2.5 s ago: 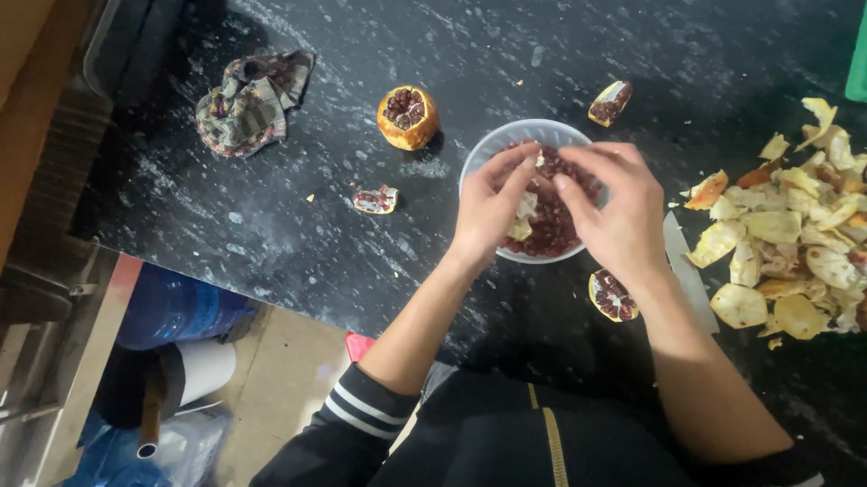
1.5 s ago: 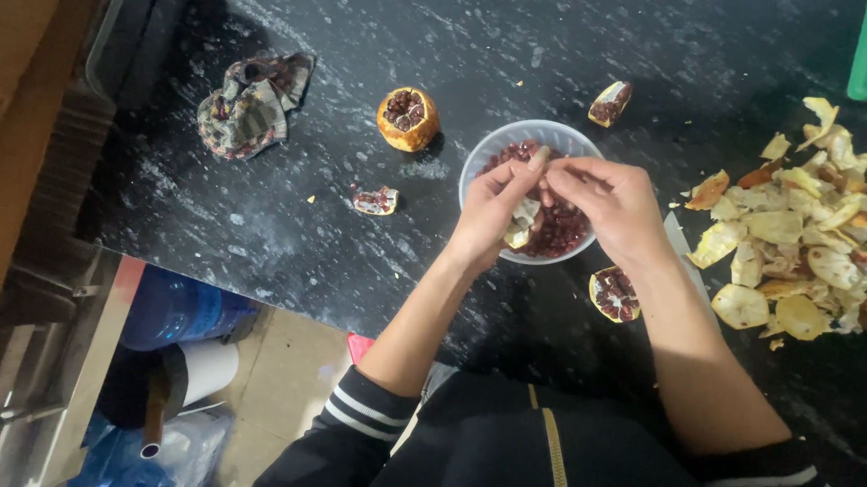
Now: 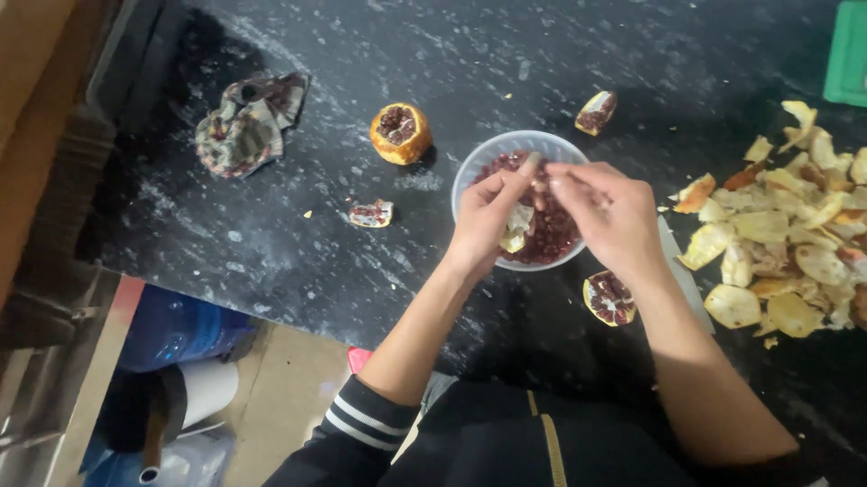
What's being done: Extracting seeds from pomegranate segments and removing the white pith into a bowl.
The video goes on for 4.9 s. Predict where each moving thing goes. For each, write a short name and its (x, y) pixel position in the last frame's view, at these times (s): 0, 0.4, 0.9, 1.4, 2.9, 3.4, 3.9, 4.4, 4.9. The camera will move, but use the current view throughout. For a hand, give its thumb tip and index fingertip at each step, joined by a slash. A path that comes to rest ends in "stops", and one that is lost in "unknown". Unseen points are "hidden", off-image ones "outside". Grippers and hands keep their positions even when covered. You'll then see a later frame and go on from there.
pomegranate segment with pale yellow rind: (516, 227) (539, 213) (555, 173) (540, 178) (549, 200) (568, 197) (549, 193) (526, 184) (510, 179)
left hand: (532, 161)/(536, 188) (519, 137)/(568, 154) (544, 154)/(533, 133) (505, 136)/(521, 167) (541, 182)/(557, 175) (561, 216)/(560, 167) (548, 198)/(556, 166) (519, 180)/(530, 163) (501, 171)/(522, 155)
right hand: (546, 182)/(547, 172) (688, 161)/(698, 147) (538, 201)/(560, 164) (528, 192)/(543, 167) (632, 167)/(637, 156) (575, 198)/(576, 175) (558, 173)/(564, 159) (536, 171)/(539, 157) (525, 179)/(531, 154)

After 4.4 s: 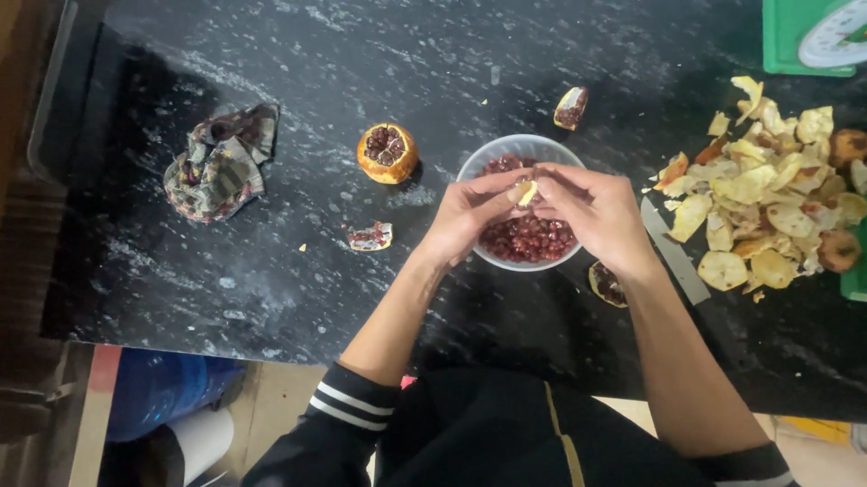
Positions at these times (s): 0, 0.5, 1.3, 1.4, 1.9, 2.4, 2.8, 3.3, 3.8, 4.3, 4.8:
pomegranate segment with pale yellow rind: (528, 193) (513, 191) (521, 182) (521, 181) (539, 171) (538, 171) (535, 167) (532, 165) (540, 175) (537, 186) (530, 187)
left hand: (521, 191)/(526, 172) (505, 186)/(519, 166) (513, 177)/(515, 157) (511, 175)/(516, 159) (526, 167)/(521, 159) (531, 174)/(530, 159) (519, 168)/(519, 153) (516, 166)/(519, 154) (525, 181)/(526, 160) (526, 191)/(528, 169) (520, 185)/(523, 167)
right hand: (540, 182)/(536, 167) (529, 190)/(528, 165) (542, 177)/(544, 166) (531, 182)/(538, 162) (553, 166)/(551, 147) (544, 155)/(535, 146) (554, 155)/(540, 145) (548, 172)/(545, 152) (546, 170)/(546, 149) (541, 172)/(537, 163) (542, 175)/(537, 168)

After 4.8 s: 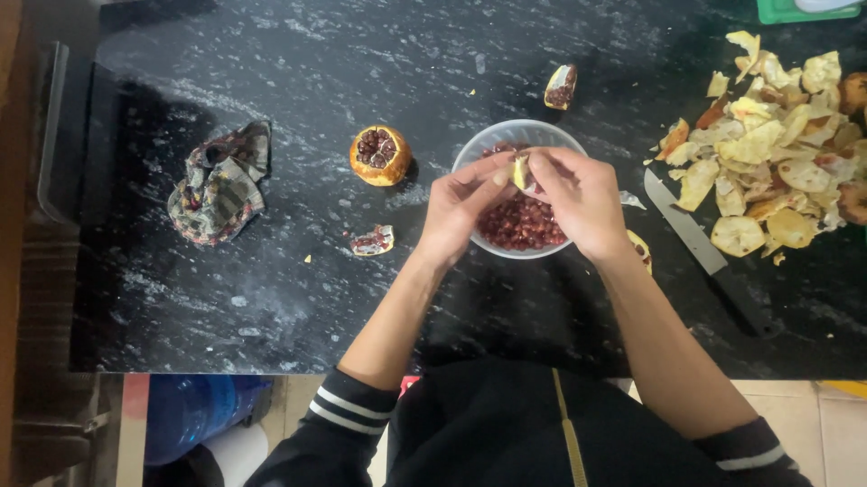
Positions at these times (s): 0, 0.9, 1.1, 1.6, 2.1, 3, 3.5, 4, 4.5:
pomegranate segment with pale yellow rind: (523, 172) (522, 159) (519, 157) (520, 155) (520, 156) (501, 154) (481, 156) (468, 167) (510, 154)
left hand: (512, 171)/(514, 153) (515, 171)/(512, 152) (516, 164)/(510, 144) (512, 162)/(508, 146) (519, 162)/(511, 139) (496, 165)/(482, 128) (474, 165)/(463, 136) (451, 165)/(461, 143) (503, 143)/(501, 150)
right hand: (534, 158)/(528, 152) (526, 167)/(532, 153) (531, 164)/(530, 152) (525, 172)/(529, 154) (529, 158)/(528, 154) (549, 156)/(547, 133) (529, 191)/(528, 182) (509, 159)/(516, 157) (495, 169)/(511, 146)

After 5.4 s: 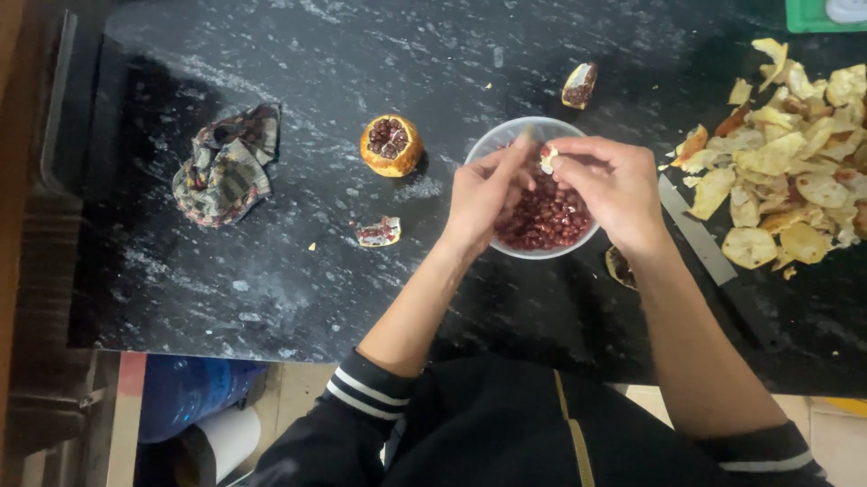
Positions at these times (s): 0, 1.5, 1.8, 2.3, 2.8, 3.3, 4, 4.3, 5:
pomegranate segment with pale yellow rind: (547, 160) (542, 160) (551, 157) (552, 151) (546, 161) (542, 149) (534, 150) (532, 149) (532, 156)
left hand: (524, 142)/(533, 157) (512, 123)/(543, 112) (533, 149)/(542, 145) (542, 154)/(541, 138) (538, 151)/(538, 139) (525, 143)/(525, 138) (525, 143)/(517, 139) stops
right hand: (550, 162)/(555, 143) (542, 165)/(549, 142) (564, 157)/(559, 148) (554, 157)/(562, 137) (559, 144)/(552, 139) (550, 152)/(550, 136) (539, 153)/(546, 137) (545, 148)/(542, 134) (539, 162)/(542, 148)

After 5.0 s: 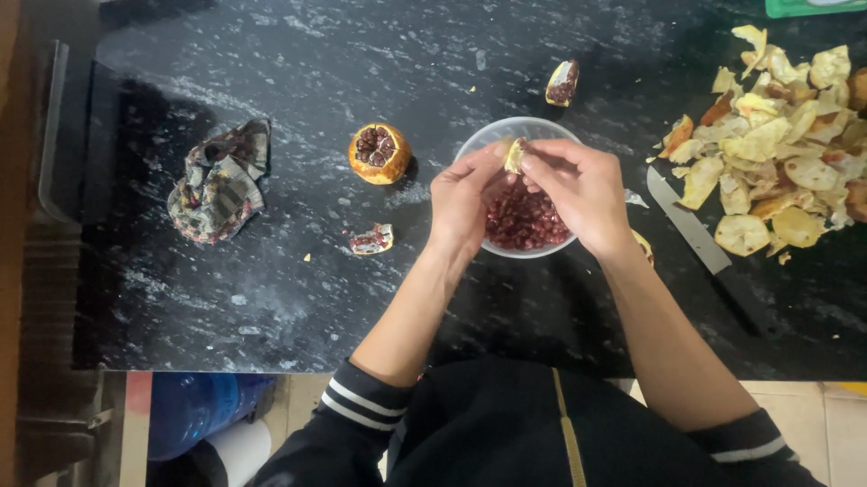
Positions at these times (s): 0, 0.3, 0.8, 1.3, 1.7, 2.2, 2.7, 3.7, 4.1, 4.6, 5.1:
pomegranate segment with pale yellow rind: (516, 156) (514, 159) (527, 154) (529, 159) (510, 157) (518, 143) (519, 147) (548, 141) (562, 129) hidden hidden
left hand: (507, 146)/(504, 144) (500, 149)/(500, 146) (513, 153)/(505, 142) (514, 158)/(508, 146) (496, 154)/(491, 144) (506, 141)/(499, 133) (504, 146)/(500, 140) (526, 137)/(518, 131) (541, 131)/(533, 122) (590, 134)/(585, 116) (531, 174)/(523, 182)
right hand: (522, 160)/(526, 146) (527, 156)/(520, 153) (535, 140)/(532, 145) (539, 132)/(529, 152) (538, 145)/(521, 145) (547, 153)/(547, 148) (538, 206)/(539, 199) (579, 149)/(578, 148) (550, 169)/(560, 156) (590, 139)/(598, 127) (825, 130)/(815, 139)

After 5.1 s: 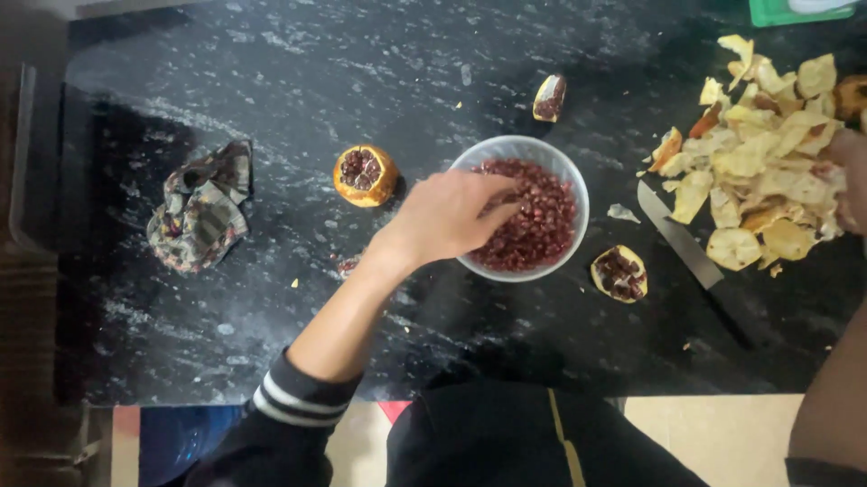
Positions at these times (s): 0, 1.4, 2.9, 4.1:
pomegranate wedge with dark seeds and white pith: (549, 97) (487, 152) (494, 182) (485, 201)
left hand: (517, 201)/(509, 208) (482, 117)/(488, 148) (482, 149)/(490, 177) (465, 180)/(473, 207)
right hand: (809, 135)/(798, 144) (499, 162)/(502, 152) (496, 173)/(513, 154) (508, 186)/(521, 178)

